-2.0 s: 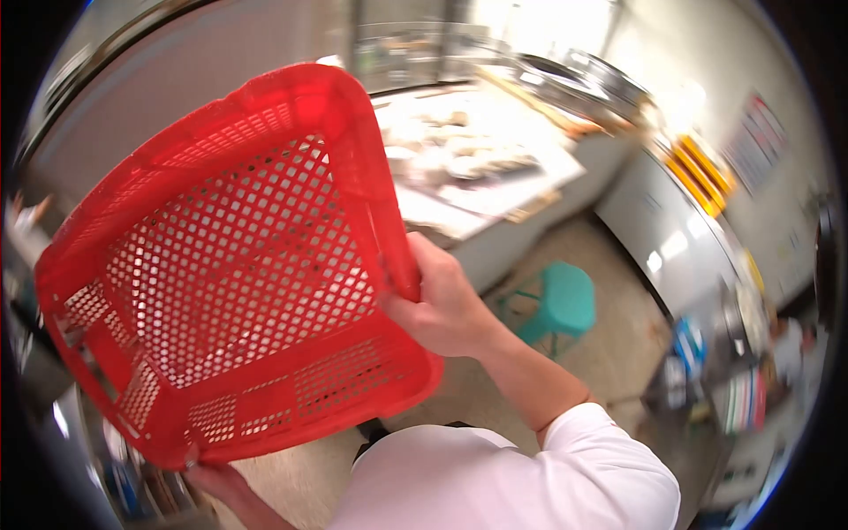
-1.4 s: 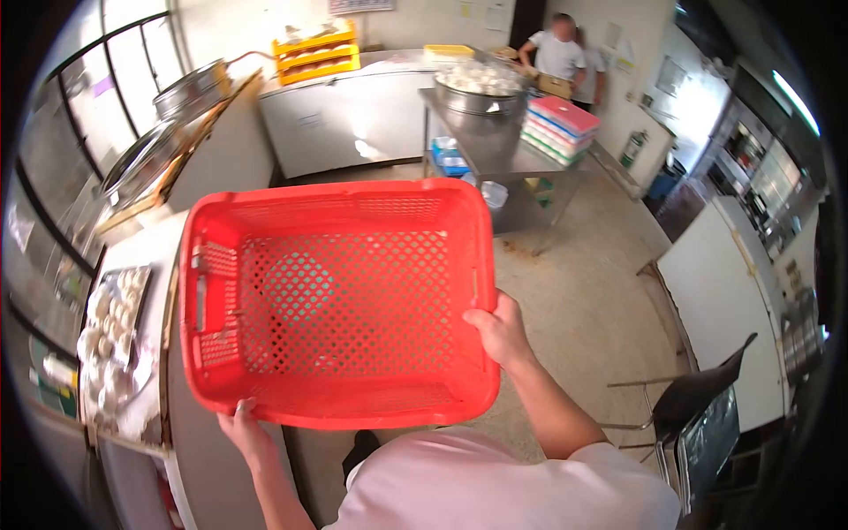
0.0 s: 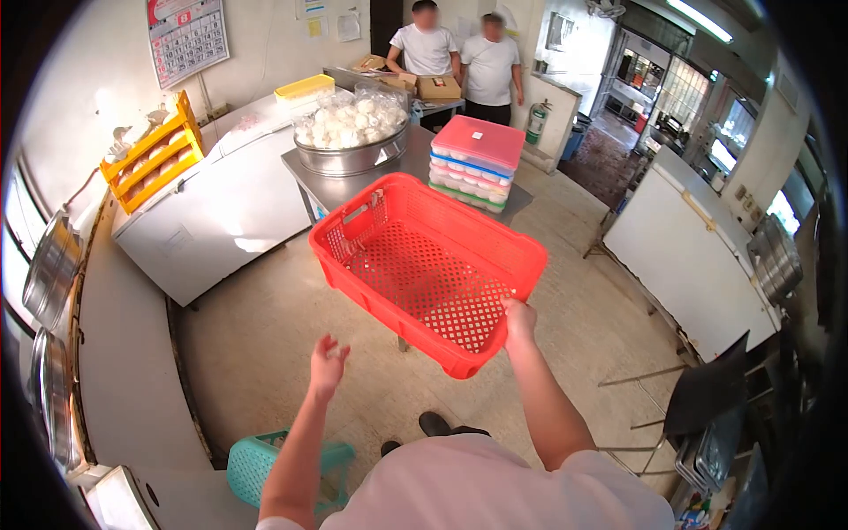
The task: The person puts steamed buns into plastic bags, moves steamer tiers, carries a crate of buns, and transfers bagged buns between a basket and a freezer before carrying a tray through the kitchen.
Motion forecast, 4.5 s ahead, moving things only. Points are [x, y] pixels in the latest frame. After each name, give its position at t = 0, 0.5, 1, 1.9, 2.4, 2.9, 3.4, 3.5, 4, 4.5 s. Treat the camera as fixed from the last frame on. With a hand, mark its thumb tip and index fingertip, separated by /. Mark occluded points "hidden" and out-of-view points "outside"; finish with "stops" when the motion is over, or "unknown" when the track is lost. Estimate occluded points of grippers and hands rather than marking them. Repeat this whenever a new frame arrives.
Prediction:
empty red plastic basket: [427, 272] [425, 215] [418, 211] [400, 306] stops
left hand: [345, 348]/[329, 337] [377, 448]/[367, 445] [381, 468]/[367, 465] outside unknown
right hand: [503, 300]/[504, 296] [478, 227]/[477, 231] [475, 219]/[467, 230] outside unknown

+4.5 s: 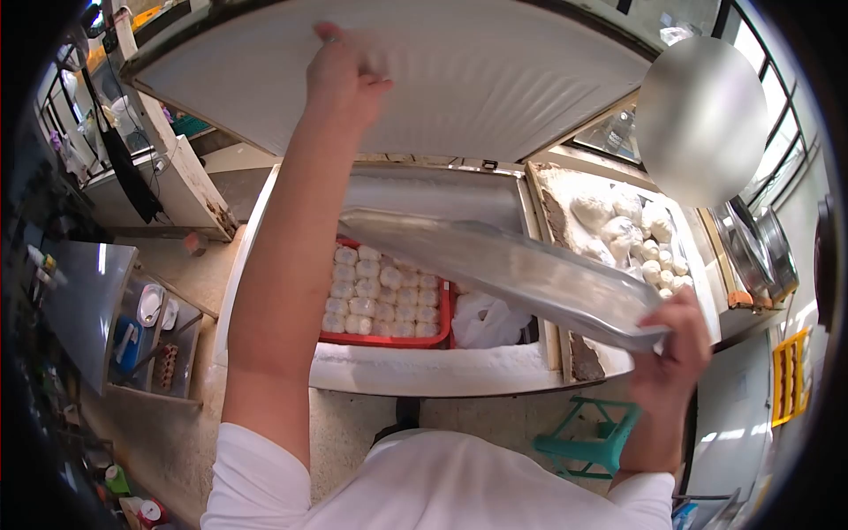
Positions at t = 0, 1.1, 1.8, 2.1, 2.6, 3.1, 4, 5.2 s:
empty metal tray: [504, 272] [723, 408] [442, 330] [426, 302] [454, 289] [454, 289] hidden hidden
white chest freezer lid: [398, 82] [393, 258] [407, 287] [407, 287] [407, 287] [407, 287] hidden hidden
left hand: [340, 35]/[353, 47] [329, 380]/[346, 351] [360, 465]/[372, 465] [403, 477]/[407, 478] [508, 510]/[507, 512] outside [718, 518]/[716, 521] [773, 431]/[771, 433]

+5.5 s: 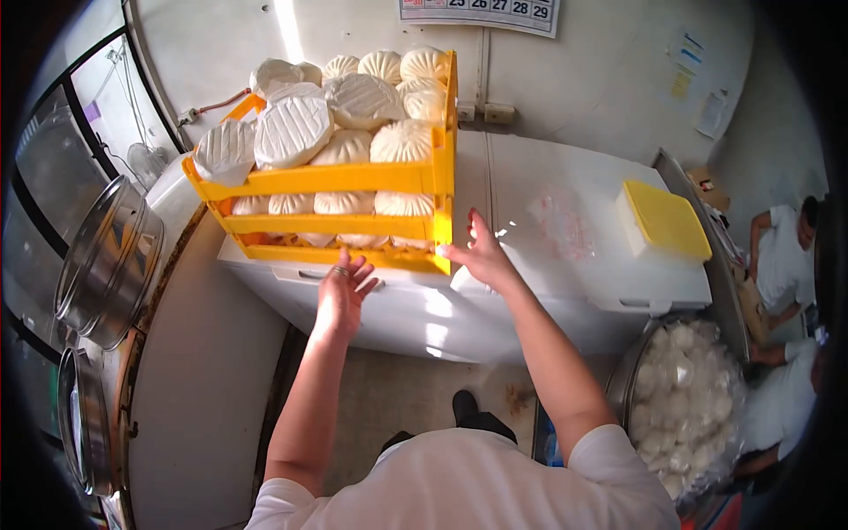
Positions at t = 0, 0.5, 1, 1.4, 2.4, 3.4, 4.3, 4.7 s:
bundle of clear plastic bags with red print: [563, 223] [563, 223] [563, 223] [568, 223] [674, 341] [607, 262] outside hidden
plastic container with yellow lid: [664, 223] [664, 223] [664, 223] [664, 223] [667, 229] [548, 291] outside hidden
left hand: [340, 255]/[355, 258] [310, 211]/[327, 224] [297, 213]/[308, 215] [368, 295]/[378, 300] [653, 230]/[646, 237] [506, 326]/[498, 331] outside unknown
right hand: [441, 251]/[475, 212] [415, 230]/[420, 199] [394, 230]/[431, 186] [569, 233]/[592, 230] [669, 362]/[675, 355] [634, 275]/[634, 268] outside unknown

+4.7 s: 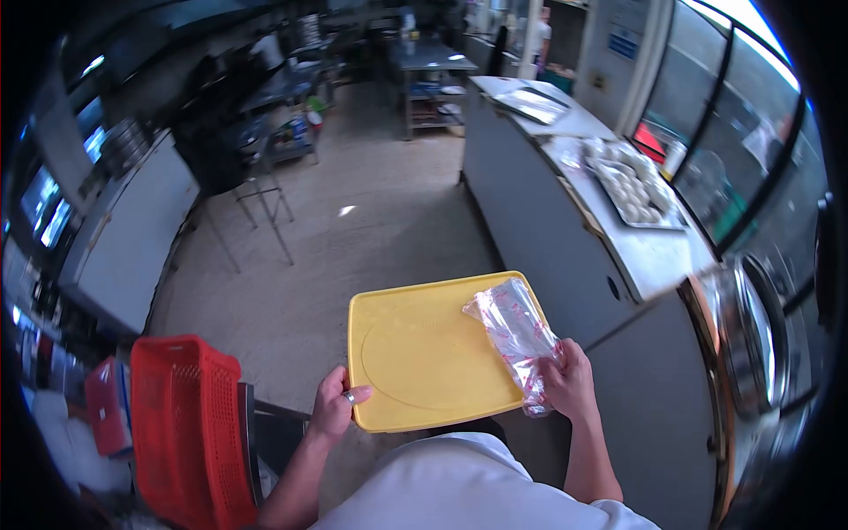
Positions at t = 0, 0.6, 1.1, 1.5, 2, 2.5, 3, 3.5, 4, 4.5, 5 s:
bundle of clear plastic bags with red print: [517, 338] [464, 179] [411, 131] [412, 97] [423, 68] [435, 49] [470, 48] [473, 48] [470, 40] [465, 40] [458, 44]
plastic container with yellow lid: [444, 351] [420, 184] [382, 133] [385, 96] [404, 67] [419, 49] [456, 46] [463, 46] [465, 46] [470, 39] [464, 43]
left hand: [369, 386]/[364, 381] [372, 233]/[369, 231] [345, 172]/[344, 172] [359, 117]/[358, 118] [383, 81]/[381, 82] [403, 61]/[403, 62] [441, 54]/[440, 54] [450, 55]/[449, 55] [453, 52]/[452, 53] [461, 42]/[458, 45] [454, 47]/[451, 49]
right hand: [546, 363]/[554, 357] [489, 204]/[495, 204] [428, 147]/[434, 148] [427, 111]/[431, 113] [433, 78]/[436, 80] [443, 56]/[445, 58] [476, 55]/[477, 56] [478, 54]/[479, 55] [475, 45]/[475, 46] [468, 43]/[466, 44] [463, 47]/[461, 51]

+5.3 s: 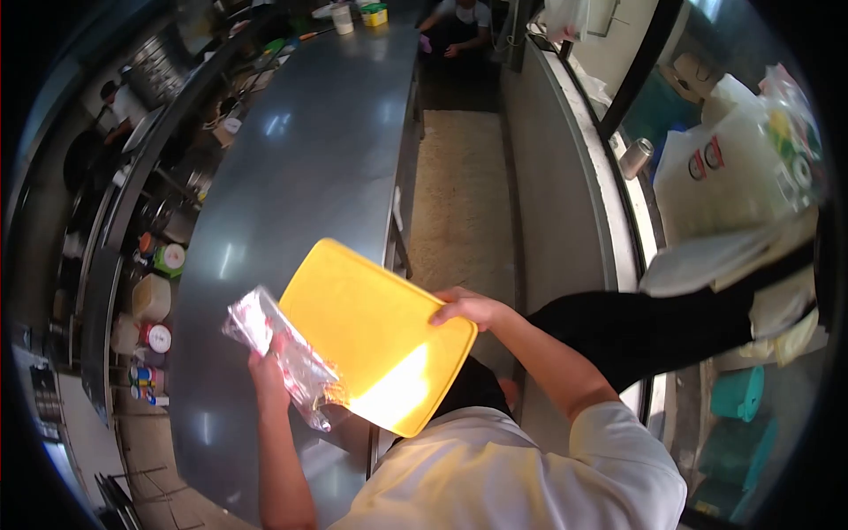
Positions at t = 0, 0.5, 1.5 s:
bundle of clear plastic bags with red print: [281, 355] [431, 144] [409, 110]
plastic container with yellow lid: [374, 335] [506, 137] [459, 90]
left hand: [277, 335]/[275, 327] [428, 134]/[430, 132] [407, 99]/[407, 106]
right hand: [436, 322]/[420, 313] [542, 166]/[535, 162] [480, 95]/[485, 101]

